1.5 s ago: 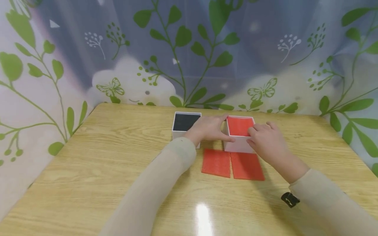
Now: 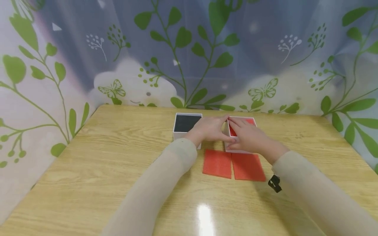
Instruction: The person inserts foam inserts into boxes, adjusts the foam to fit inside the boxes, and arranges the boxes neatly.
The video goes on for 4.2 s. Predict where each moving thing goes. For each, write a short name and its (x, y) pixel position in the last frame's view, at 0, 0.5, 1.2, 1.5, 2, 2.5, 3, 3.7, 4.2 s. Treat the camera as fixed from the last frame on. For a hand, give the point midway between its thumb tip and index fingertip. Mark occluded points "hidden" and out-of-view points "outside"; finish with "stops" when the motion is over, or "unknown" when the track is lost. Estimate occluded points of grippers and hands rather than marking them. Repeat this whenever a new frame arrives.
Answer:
right hand: (226, 133) (238, 133) (245, 136) (248, 139) (246, 138) (241, 135) (237, 134) (228, 133) (227, 132)

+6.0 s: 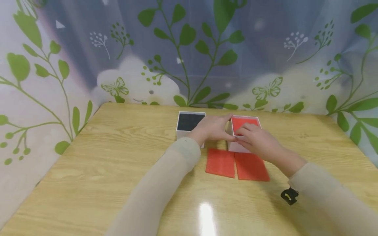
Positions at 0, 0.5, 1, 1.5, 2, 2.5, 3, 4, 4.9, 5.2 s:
right hand: (233, 139) (236, 138) (238, 138) (248, 140) (251, 140) (250, 147) (244, 166) (245, 168) (243, 168) (242, 166)

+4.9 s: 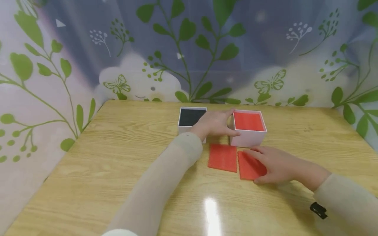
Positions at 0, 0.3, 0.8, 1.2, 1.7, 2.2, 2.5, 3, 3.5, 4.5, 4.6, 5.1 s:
red foam sheet: (254, 166) (254, 165) (254, 163) (255, 162) (256, 162) (258, 151) (253, 141) (249, 133) (248, 126) stops
right hand: (245, 163) (244, 162) (243, 160) (244, 159) (246, 157) (248, 149) (245, 142) (243, 139) (244, 134) (243, 131) stops

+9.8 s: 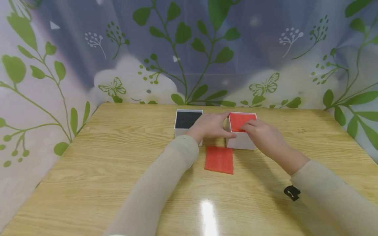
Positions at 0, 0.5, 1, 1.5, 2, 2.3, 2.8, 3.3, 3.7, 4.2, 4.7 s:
right hand: (240, 131) (240, 133) (234, 135) (234, 135) (250, 135) (250, 134) (250, 134) (247, 136) (239, 135) (233, 135) (232, 134)

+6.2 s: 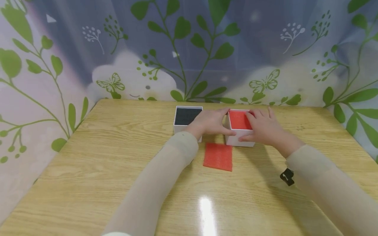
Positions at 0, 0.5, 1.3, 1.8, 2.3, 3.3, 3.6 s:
red foam sheet: (219, 157) (219, 157) (219, 157) (219, 157) (219, 157) (219, 162) (228, 159)
right hand: (240, 126) (245, 130) (238, 133) (230, 136) (221, 154) (213, 159) (221, 157)

